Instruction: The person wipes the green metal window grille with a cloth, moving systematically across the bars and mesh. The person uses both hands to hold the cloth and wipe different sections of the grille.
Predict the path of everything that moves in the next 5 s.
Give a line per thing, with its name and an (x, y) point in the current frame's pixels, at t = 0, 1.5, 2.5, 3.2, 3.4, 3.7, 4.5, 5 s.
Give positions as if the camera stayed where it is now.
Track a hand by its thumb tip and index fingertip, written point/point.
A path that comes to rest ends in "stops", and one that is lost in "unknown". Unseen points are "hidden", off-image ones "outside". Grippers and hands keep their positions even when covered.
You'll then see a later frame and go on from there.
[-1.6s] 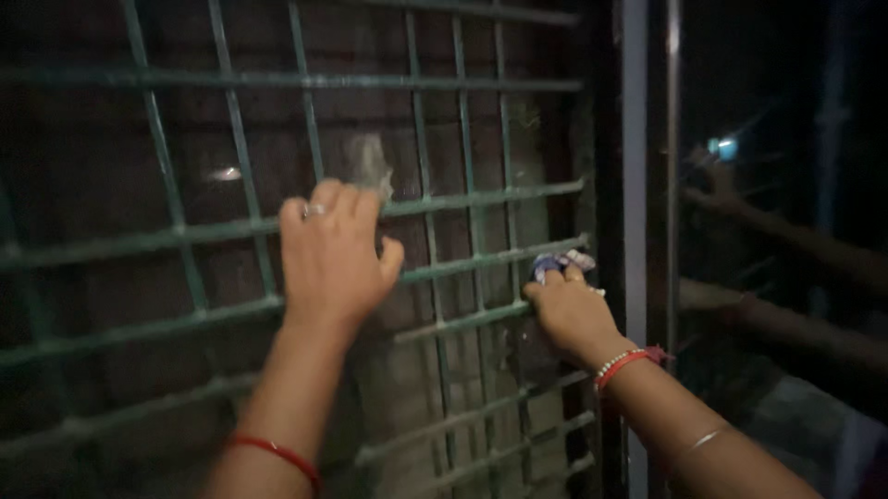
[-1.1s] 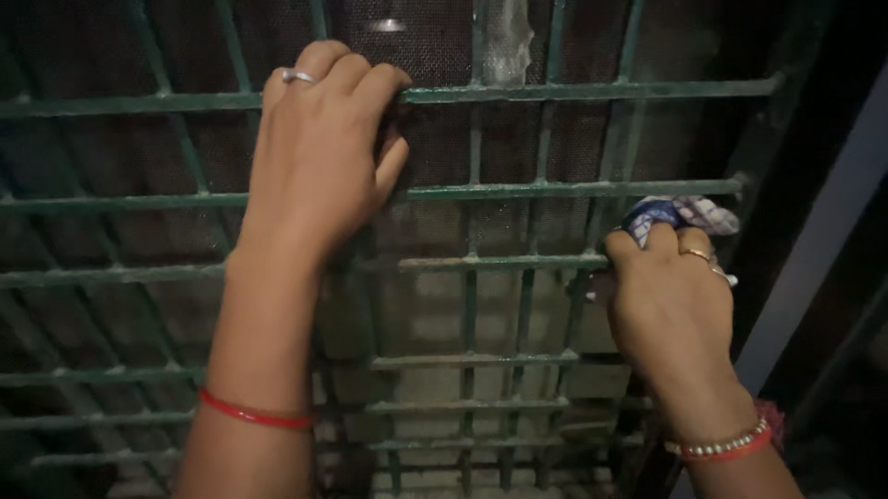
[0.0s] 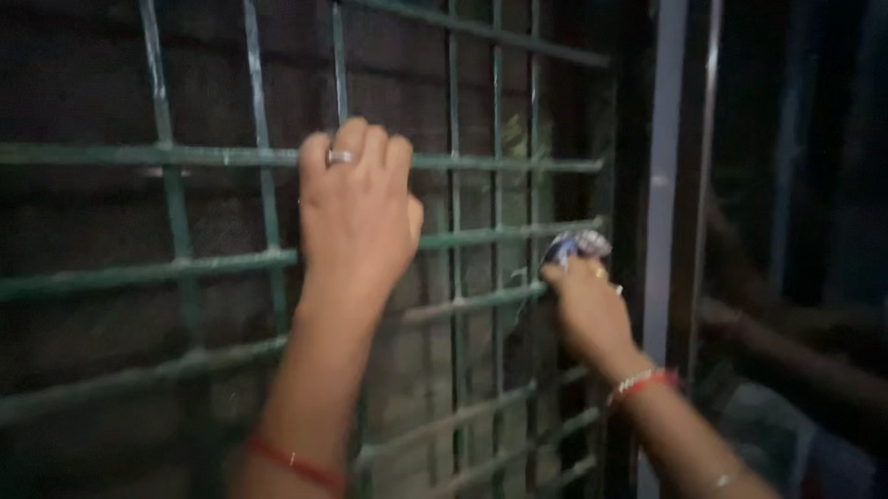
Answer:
white and blue checked cloth: (577, 249) (592, 340) (546, 340) (540, 353) (554, 340) (572, 337) (546, 359) (533, 373)
left hand: (404, 191)/(399, 165) (479, 286)/(452, 217) (479, 275)/(450, 222) (475, 284)/(446, 237) (471, 284)/(441, 234) (468, 282)/(438, 233) (471, 284)/(429, 229) (471, 280)/(434, 219)
right hand: (559, 297)/(540, 277) (562, 360)/(593, 328) (577, 353)/(580, 344) (566, 370)/(568, 363) (588, 342)/(580, 326) (586, 325)/(604, 310) (556, 379)/(553, 363) (557, 381)/(546, 365)

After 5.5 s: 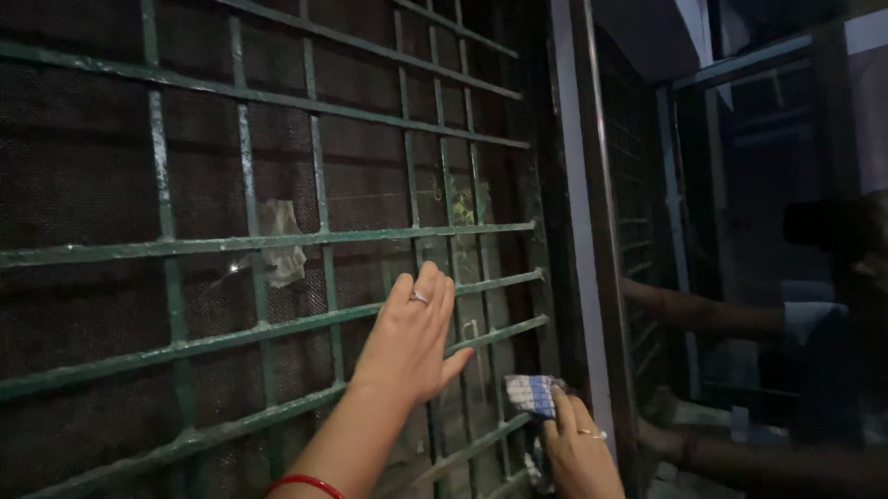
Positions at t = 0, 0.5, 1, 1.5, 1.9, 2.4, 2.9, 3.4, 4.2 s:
white and blue checked cloth: (536, 413) (531, 375) (463, 389) (455, 398) (463, 405) (433, 423) (347, 431) (299, 425) (411, 437)
left hand: (467, 354)/(428, 280) (461, 357)/(441, 272) (457, 360)/(436, 271) (454, 362)/(431, 271) (450, 361)/(429, 270) (399, 386)/(404, 330) (238, 432)/(287, 369) (224, 441)/(274, 386) (200, 489)/(244, 393)
right hand: (552, 433)/(551, 417) (538, 381)/(529, 368) (475, 385)/(467, 391) (471, 382)/(456, 383) (494, 390)/(488, 365) (431, 443)/(416, 416) (362, 419)/(325, 409) (323, 388)/(297, 382) (443, 415)/(431, 386)

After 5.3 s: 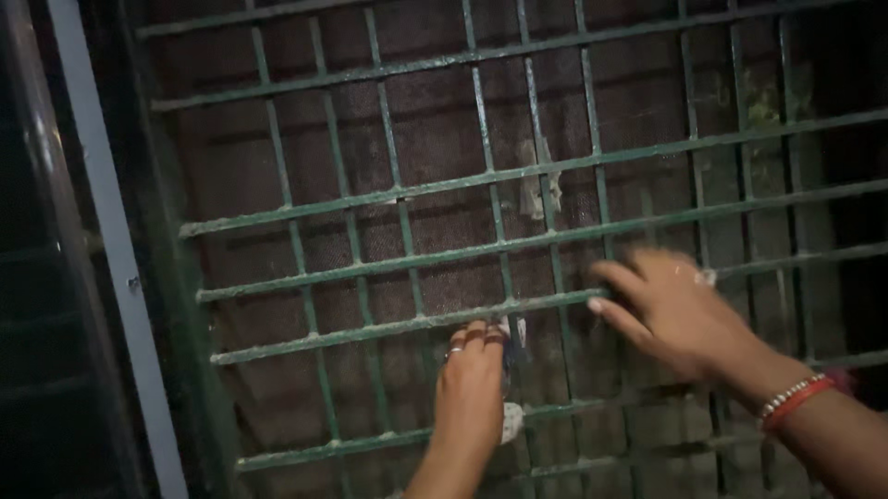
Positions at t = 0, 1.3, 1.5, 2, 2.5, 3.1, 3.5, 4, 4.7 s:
white and blue checked cloth: (508, 381) (504, 322) (497, 371) (504, 325) (476, 385) (285, 396) (315, 379) (318, 366) (301, 402)
left hand: (488, 366)/(493, 323) (487, 327)/(488, 304) (480, 368)/(480, 357) (488, 336)/(491, 322) (450, 420)/(463, 387) (262, 371)/(246, 355) (293, 372)/(299, 351) (301, 346)/(314, 329) (279, 408)/(278, 383)
right hand: (597, 308)/(595, 261) (592, 309)/(591, 273) (592, 311)/(590, 277) (599, 315)/(595, 278) (589, 317)/(586, 279) (585, 323)/(580, 279) (578, 317)/(577, 273) (581, 321)/(579, 279) (589, 319)/(590, 278)

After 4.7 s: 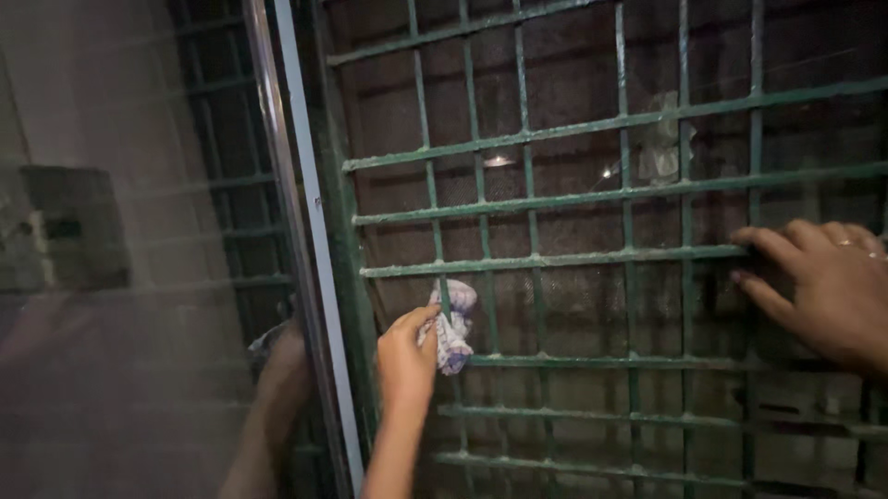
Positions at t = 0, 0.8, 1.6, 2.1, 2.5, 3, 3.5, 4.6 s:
white and blue checked cloth: (450, 326) (484, 492) (615, 471) (613, 462) (609, 457) (619, 482) (666, 488) outside
left hand: (433, 328)/(432, 308) outside/(467, 481) (492, 403)/(479, 370) (492, 411)/(481, 373) (499, 409)/(493, 372) (513, 393)/(494, 361) (487, 406)/(474, 341) outside
right hand: (742, 280)/(749, 237) (731, 386)/(713, 333) outside/(604, 485) outside outside/(592, 495) outside/(587, 498) outside outside

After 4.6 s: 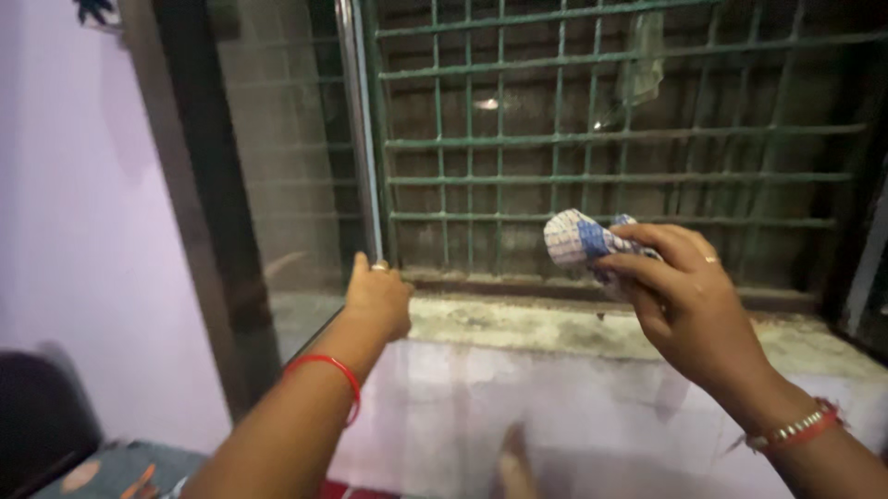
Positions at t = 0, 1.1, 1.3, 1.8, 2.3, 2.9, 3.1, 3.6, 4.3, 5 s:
white and blue checked cloth: (594, 247) (519, 230) (521, 225) (508, 229) (494, 270) (504, 216) (495, 203) (478, 190) (453, 220) (461, 248)
left hand: (399, 311)/(404, 290) (427, 220)/(425, 176) (428, 213)/(427, 178) (427, 207)/(422, 186) (431, 202)/(430, 175) (420, 191)/(411, 173) (419, 190)/(410, 171) (420, 189)/(411, 169) (420, 186)/(409, 168) (420, 184)/(410, 176)
right hand: (629, 282)/(609, 261) (478, 230)/(484, 212) (479, 230)/(484, 209) (473, 232)/(473, 215) (502, 283)/(494, 266) (488, 237)/(485, 221) (477, 216)/(464, 202) (470, 223)/(460, 210) (460, 269)/(448, 267) (503, 271)/(488, 269)

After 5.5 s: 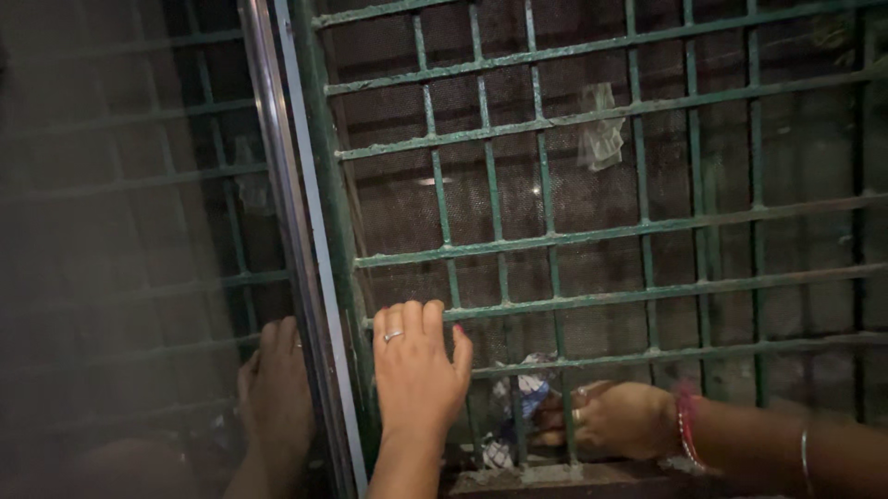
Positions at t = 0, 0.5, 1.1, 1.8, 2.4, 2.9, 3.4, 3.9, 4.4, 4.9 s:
white and blue checked cloth: (516, 405) (532, 409) (567, 354) (641, 403) (645, 391) (641, 404) (638, 412) (770, 402) (795, 335) (696, 320)
left hand: (459, 327)/(437, 311) (458, 326)/(436, 308) (458, 329)/(436, 312) (458, 330)/(436, 314) (457, 332)/(437, 314) (460, 331)/(440, 313) (462, 330)/(441, 310) (589, 346)/(609, 304) (649, 309)/(674, 247) (649, 304)/(674, 244)
right hand: (610, 445)/(541, 442) (622, 451)/(577, 429) (613, 423)/(598, 384) (613, 421)/(587, 381) (612, 428)/(614, 414) (621, 436)/(592, 382) (709, 445)/(667, 403) (817, 427)/(803, 397) (763, 298)/(767, 261) (710, 339)/(684, 302)

